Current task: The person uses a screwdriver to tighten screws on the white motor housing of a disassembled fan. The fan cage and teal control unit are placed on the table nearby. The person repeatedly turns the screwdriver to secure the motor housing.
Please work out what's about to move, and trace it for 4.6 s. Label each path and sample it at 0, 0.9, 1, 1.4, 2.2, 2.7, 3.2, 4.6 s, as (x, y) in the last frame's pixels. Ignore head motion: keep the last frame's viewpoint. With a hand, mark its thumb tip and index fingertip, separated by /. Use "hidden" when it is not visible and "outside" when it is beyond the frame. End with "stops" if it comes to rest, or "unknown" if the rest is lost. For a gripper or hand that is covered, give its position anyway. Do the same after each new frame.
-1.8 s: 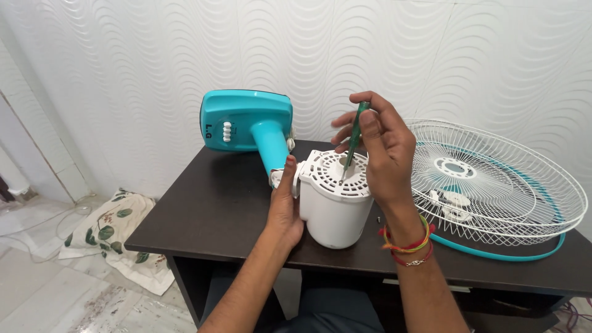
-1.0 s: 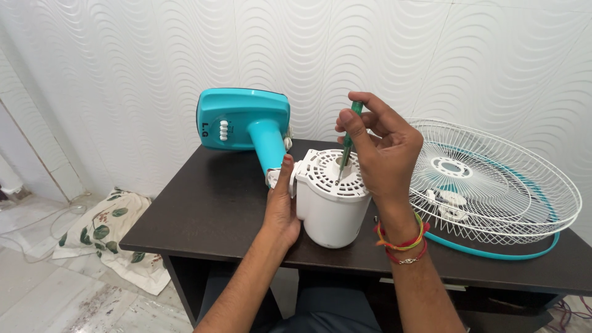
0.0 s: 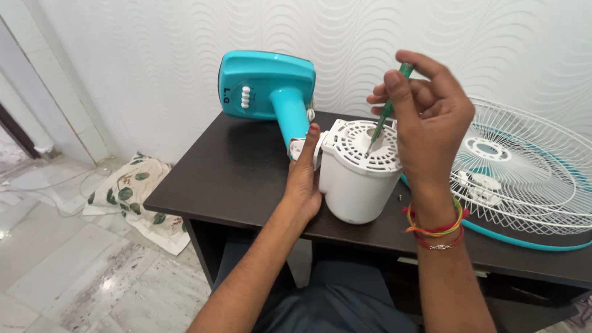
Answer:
right hand: (390, 76)/(398, 57) (373, 85)/(392, 57) (376, 83)/(389, 54) (388, 85)/(380, 52) (390, 90)/(394, 58) (383, 80)/(397, 52) (382, 82)/(378, 54) (369, 92)/(388, 62)

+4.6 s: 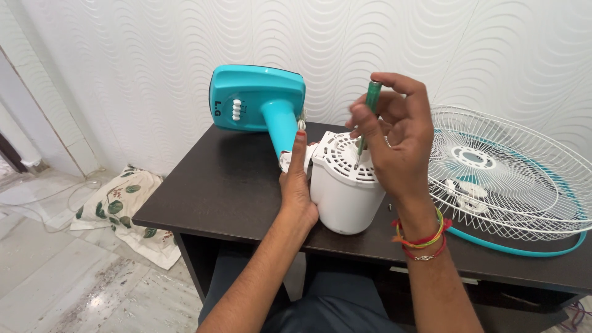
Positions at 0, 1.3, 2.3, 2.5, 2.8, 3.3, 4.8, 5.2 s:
green-handled screwdriver: (366, 122) (366, 122) (380, 118) (391, 119) (407, 125) (442, 150) (404, 224) (400, 223)
white fan motor housing: (347, 182) (348, 181) (347, 180) (345, 178) (344, 177) (348, 177) (357, 199) (355, 194)
left hand: (301, 136)/(314, 144) (299, 137)/(311, 144) (294, 141)/(302, 147) (291, 140)/(297, 144) (290, 138)/(295, 142) (295, 138)/(298, 142) (283, 158)/(297, 159) (291, 160)/(300, 158)
right hand: (357, 109)/(375, 80) (361, 107)/(373, 71) (387, 101)/(377, 70) (402, 100)/(400, 67) (420, 110)/(417, 80) (450, 133)/(455, 122) (361, 226)/(384, 177) (355, 229)/(381, 178)

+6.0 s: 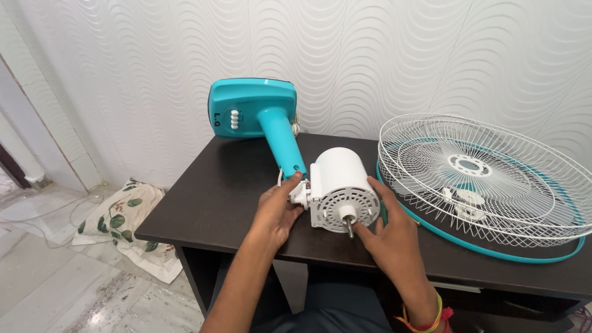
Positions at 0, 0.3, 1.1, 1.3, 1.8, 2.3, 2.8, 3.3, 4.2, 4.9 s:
green-handled screwdriver: (384, 216) (380, 218) (406, 241) (394, 242) (377, 244) (369, 241) (367, 240) (367, 240) (367, 240) (362, 234)
left hand: (297, 172)/(302, 178) (291, 192)/(275, 192) (329, 215)/(317, 175) (329, 209)/(325, 174) (337, 209)/(328, 177) (335, 211)/(326, 177) (334, 210)/(324, 176) (336, 215)/(319, 171) (345, 217)/(359, 203) (345, 219)/(357, 205)
right hand: (352, 224)/(370, 179) (349, 224)/(370, 179) (401, 219)/(401, 212) (403, 232)/(407, 222) (381, 257)/(394, 248) (371, 258)/(381, 254) (367, 257)/(379, 253) (367, 258)/(377, 253) (366, 257)/(379, 253) (362, 261)/(366, 239)

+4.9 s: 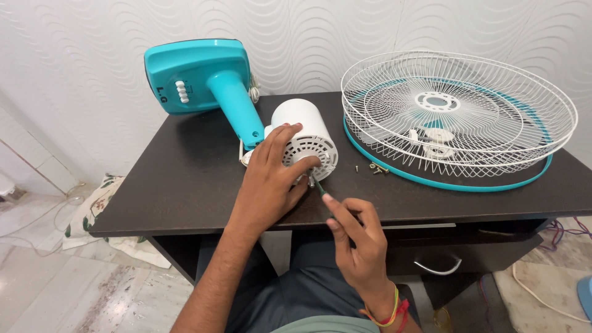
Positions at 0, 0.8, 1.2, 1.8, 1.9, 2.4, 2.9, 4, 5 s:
green-handled screwdriver: (323, 192) (313, 205) (320, 199) (325, 197) (321, 199) (318, 200) stops
left hand: (306, 179)/(315, 162) (303, 182)/(311, 162) (302, 178)/(312, 162) (315, 200)/(321, 180) (307, 207)/(310, 188) (322, 204)/(327, 226) (324, 205)/(332, 227) (314, 202)/(335, 217) (315, 202)/(336, 221)
right hand: (326, 219)/(327, 197) (306, 235)/(313, 218) (326, 226)/(322, 212) (332, 223)/(335, 214) (326, 227)/(327, 213) (328, 230)/(339, 215) (322, 233)/(325, 222) (322, 224)/(333, 217) (319, 225)/(330, 215)

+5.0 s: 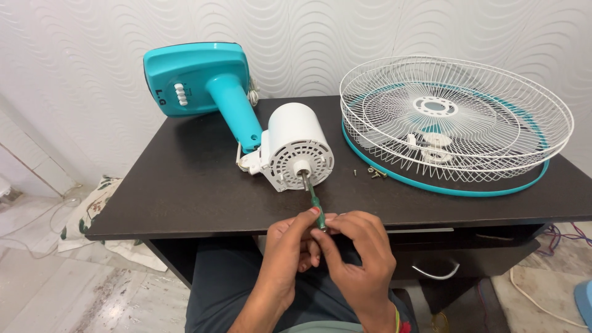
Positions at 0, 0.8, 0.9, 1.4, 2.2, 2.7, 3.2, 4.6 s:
green-handled screwdriver: (315, 201) (315, 198) (316, 201) (314, 202) (318, 198) (318, 195) (333, 186) (332, 174)
left hand: (313, 208)/(334, 227) (314, 208)/(327, 232) (314, 208)/(329, 233) (311, 205)/(325, 230) (314, 206)/(328, 230) (318, 201)/(330, 226) (299, 196)/(293, 198) (299, 184)/(291, 194)
right hand: (317, 231)/(328, 221) (321, 233)/(321, 220) (322, 231)/(327, 218) (315, 238)/(328, 217) (325, 225)/(323, 211) (319, 231)/(329, 217) (343, 195)/(353, 178) (346, 177)/(345, 158)

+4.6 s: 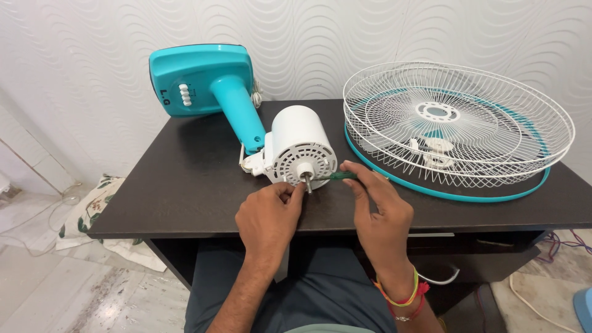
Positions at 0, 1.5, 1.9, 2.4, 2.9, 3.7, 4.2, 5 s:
green-handled screwdriver: (335, 177) (344, 163) (345, 164) (346, 166) (332, 158) (330, 156) (313, 147) (341, 171)
left hand: (301, 186)/(294, 196) (313, 185)/(302, 188) (314, 186)/(305, 190) (315, 187)/(305, 187) (314, 186)/(306, 187) (314, 188)/(305, 186) (315, 188)/(305, 186) (314, 188)/(307, 192)
right hand: (349, 180)/(349, 161) (351, 162)/(361, 140) (351, 162)/(357, 142) (352, 165)/(359, 146) (336, 160)/(340, 123) (328, 153)/(333, 128) (304, 152)/(299, 124) (342, 170)/(347, 150)

